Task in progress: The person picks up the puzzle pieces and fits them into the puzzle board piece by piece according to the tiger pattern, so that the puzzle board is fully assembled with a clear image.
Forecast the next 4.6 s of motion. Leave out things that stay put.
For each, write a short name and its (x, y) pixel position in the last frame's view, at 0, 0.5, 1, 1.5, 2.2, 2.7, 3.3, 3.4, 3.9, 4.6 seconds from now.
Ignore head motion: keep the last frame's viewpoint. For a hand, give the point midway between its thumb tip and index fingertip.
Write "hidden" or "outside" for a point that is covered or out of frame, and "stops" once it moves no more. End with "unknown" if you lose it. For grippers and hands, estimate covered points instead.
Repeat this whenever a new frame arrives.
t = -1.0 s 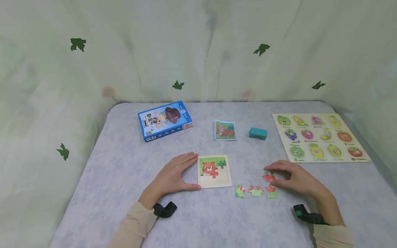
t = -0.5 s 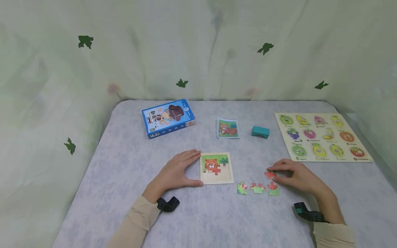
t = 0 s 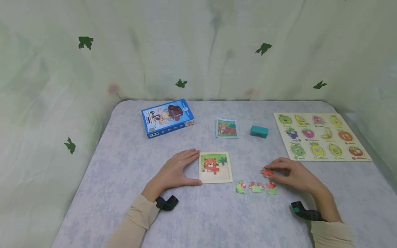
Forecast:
orange tiger-body puzzle piece: (267, 173) (261, 171) (256, 169) (250, 167) (240, 166) (235, 165) (227, 166) (226, 166) (224, 167) (222, 167)
right hand: (261, 174) (254, 172) (249, 171) (243, 168) (233, 167) (228, 166) (220, 169) (219, 169) (216, 170) (215, 172)

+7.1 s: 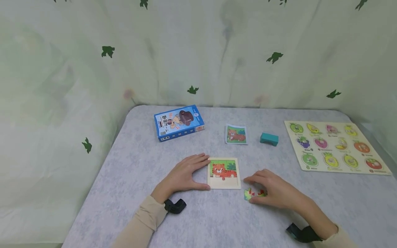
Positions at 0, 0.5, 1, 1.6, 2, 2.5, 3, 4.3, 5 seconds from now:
green corner puzzle piece with white and orange patch: (249, 194) (249, 194) (249, 194) (249, 193) (248, 193) (246, 190) (240, 189) (226, 182) (218, 182)
right hand: (240, 191) (242, 194) (242, 195) (243, 195) (242, 195) (239, 191) (235, 190) (219, 183) (212, 184)

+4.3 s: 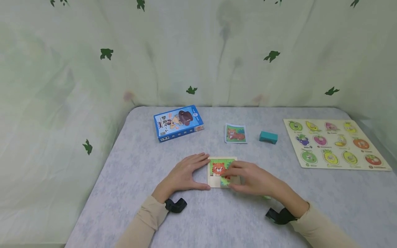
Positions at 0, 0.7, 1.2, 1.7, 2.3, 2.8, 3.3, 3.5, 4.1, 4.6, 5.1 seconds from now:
green corner puzzle piece with white and orange patch: (225, 181) (217, 181) stops
right hand: (219, 182) (212, 183) (211, 185) (210, 184) (217, 184) (214, 190) (214, 189) (214, 189) (209, 185) (210, 181) (214, 181)

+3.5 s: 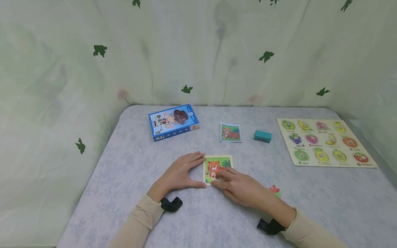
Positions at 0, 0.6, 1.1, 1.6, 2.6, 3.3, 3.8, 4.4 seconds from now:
right hand: (210, 188) (204, 184) (205, 179) (210, 180) (243, 182) (250, 190) stops

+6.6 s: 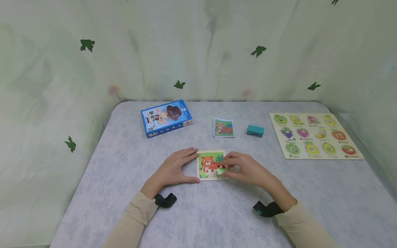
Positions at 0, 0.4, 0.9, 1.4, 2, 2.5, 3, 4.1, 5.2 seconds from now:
green edge puzzle piece with orange top: (221, 170) (216, 170) (214, 172) (213, 173) stops
right hand: (213, 171) (209, 171) (206, 173) (206, 173) (205, 175) (206, 175) (205, 175) (207, 176) (223, 174)

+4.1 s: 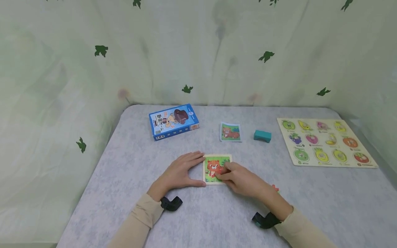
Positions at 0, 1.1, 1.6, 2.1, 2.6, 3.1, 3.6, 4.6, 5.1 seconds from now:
right hand: (213, 180) (229, 178) (240, 176) (246, 177) (254, 178) (259, 183) (265, 188) stops

